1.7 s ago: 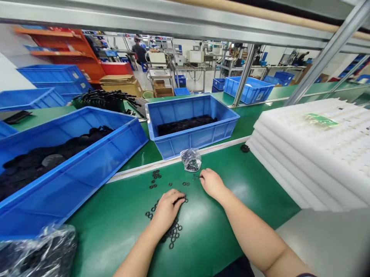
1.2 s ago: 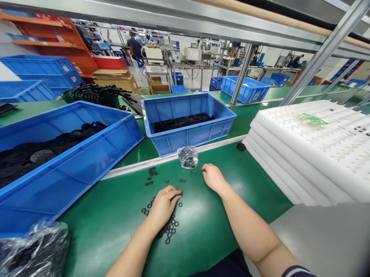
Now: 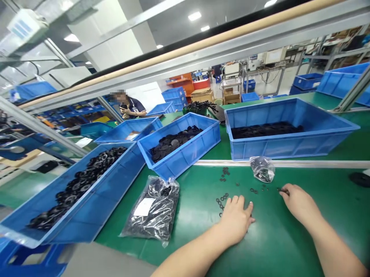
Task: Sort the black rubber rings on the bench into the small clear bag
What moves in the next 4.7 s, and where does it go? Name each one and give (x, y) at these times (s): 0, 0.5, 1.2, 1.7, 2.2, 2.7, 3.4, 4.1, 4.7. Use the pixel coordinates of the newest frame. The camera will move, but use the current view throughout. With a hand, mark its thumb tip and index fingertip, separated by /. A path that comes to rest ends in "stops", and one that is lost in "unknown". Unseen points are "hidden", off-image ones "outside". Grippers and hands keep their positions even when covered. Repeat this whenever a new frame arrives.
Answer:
left hand: (256, 221)/(252, 203) (257, 221)/(248, 195) (230, 189)/(229, 185) (234, 197)/(232, 196) (249, 217)/(244, 213) (250, 214)/(246, 211) (248, 208)/(246, 208) (222, 180)/(224, 186) (238, 205)/(236, 206)
right hand: (282, 192)/(282, 194) (279, 194)/(276, 195) (275, 195)/(271, 193) (263, 193)/(260, 189) (261, 193)/(259, 194) (253, 189)/(250, 190) (255, 189)/(253, 189) (254, 197)/(253, 186) (248, 184)/(244, 178)

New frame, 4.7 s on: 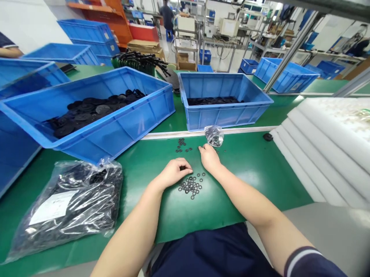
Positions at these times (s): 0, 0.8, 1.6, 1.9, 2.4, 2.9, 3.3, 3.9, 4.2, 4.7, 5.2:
left hand: (193, 171)/(191, 172) (182, 166)/(179, 161) (180, 158)/(180, 157) (186, 167)/(182, 163) (195, 160)/(196, 159) (204, 154)/(204, 156) (179, 158)/(177, 157) (189, 164)/(189, 162) (188, 162)/(188, 164) (177, 159)/(176, 159) (174, 170)/(171, 168)
right hand: (202, 152)/(198, 147) (196, 175)/(197, 176) (210, 158)/(209, 157) (217, 154)/(220, 149) (210, 157)/(208, 153) (214, 155)/(213, 156) (219, 151)/(218, 152) (220, 153)/(220, 156) (218, 154)/(217, 155) (213, 160)/(211, 160) (204, 166)/(202, 166)

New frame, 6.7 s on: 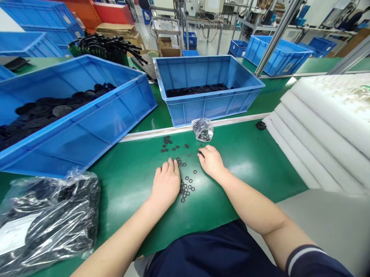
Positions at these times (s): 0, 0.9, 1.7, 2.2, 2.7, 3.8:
left hand: (176, 172)/(176, 160) (172, 155)/(175, 154) (179, 163)/(181, 162) (183, 169)/(184, 166) (172, 162)/(175, 162) (189, 176)/(185, 160)
right hand: (199, 153)/(198, 150) (198, 155)/(197, 154) (192, 155)/(190, 158) (197, 156)/(196, 155) (184, 161)/(183, 161) (239, 129)/(207, 133)

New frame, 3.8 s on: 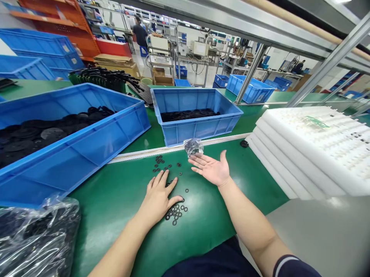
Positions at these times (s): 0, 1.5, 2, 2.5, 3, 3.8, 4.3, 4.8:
left hand: (181, 196)/(177, 179) (144, 173)/(150, 174) (147, 173)/(151, 174) (147, 173)/(152, 178) (147, 171)/(152, 176) (151, 172)/(153, 175) stops
right hand: (225, 148)/(199, 153) (251, 131)/(195, 97) (254, 137)/(194, 102) (239, 131)/(187, 119) (200, 134)/(189, 141) (192, 155)/(193, 151) stops

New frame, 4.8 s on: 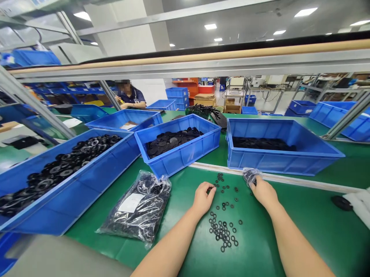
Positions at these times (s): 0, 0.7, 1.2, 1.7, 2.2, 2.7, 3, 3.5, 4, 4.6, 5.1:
small clear plastic bag: (251, 177) (248, 174) (249, 175) (249, 176) (249, 176) (248, 177) (249, 176) (259, 177) (259, 177) (259, 177) (266, 179)
left hand: (214, 188)/(215, 190) (215, 188)/(216, 190) (214, 189)/(216, 190) (214, 189)/(215, 191) (214, 189)/(215, 191) (214, 189)/(215, 191) (215, 188)/(215, 190) (216, 187)/(214, 189) (216, 188)/(215, 190) (214, 188)/(215, 190) (249, 170)/(244, 173)
right hand: (252, 182)/(254, 181) (249, 182)/(245, 173) (250, 179)/(246, 178) (251, 181)/(246, 179) (249, 183)/(247, 182) (248, 185)/(247, 181) (249, 181)/(248, 179) (330, 169)/(267, 150) (264, 174)/(279, 149) (246, 179)/(280, 153) (292, 170)/(321, 149)

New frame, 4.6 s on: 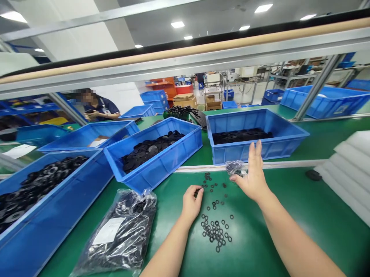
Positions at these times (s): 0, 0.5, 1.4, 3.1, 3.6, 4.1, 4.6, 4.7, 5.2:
small clear plastic bag: (235, 169) (246, 171) (244, 171) (232, 170) (230, 170) (227, 169) (225, 169) (222, 169) (225, 171)
left hand: (201, 189)/(203, 190) (233, 163)/(229, 167) (222, 162)/(217, 164) (233, 179)/(233, 177) unknown
right hand: (227, 175)/(254, 143) (266, 158)/(287, 134) (255, 153)/(269, 133) (249, 178)/(276, 137) (235, 184)/(285, 137) (240, 176)/(285, 136) (244, 176)/(253, 161) (241, 181)/(246, 174) (238, 182)/(240, 179)

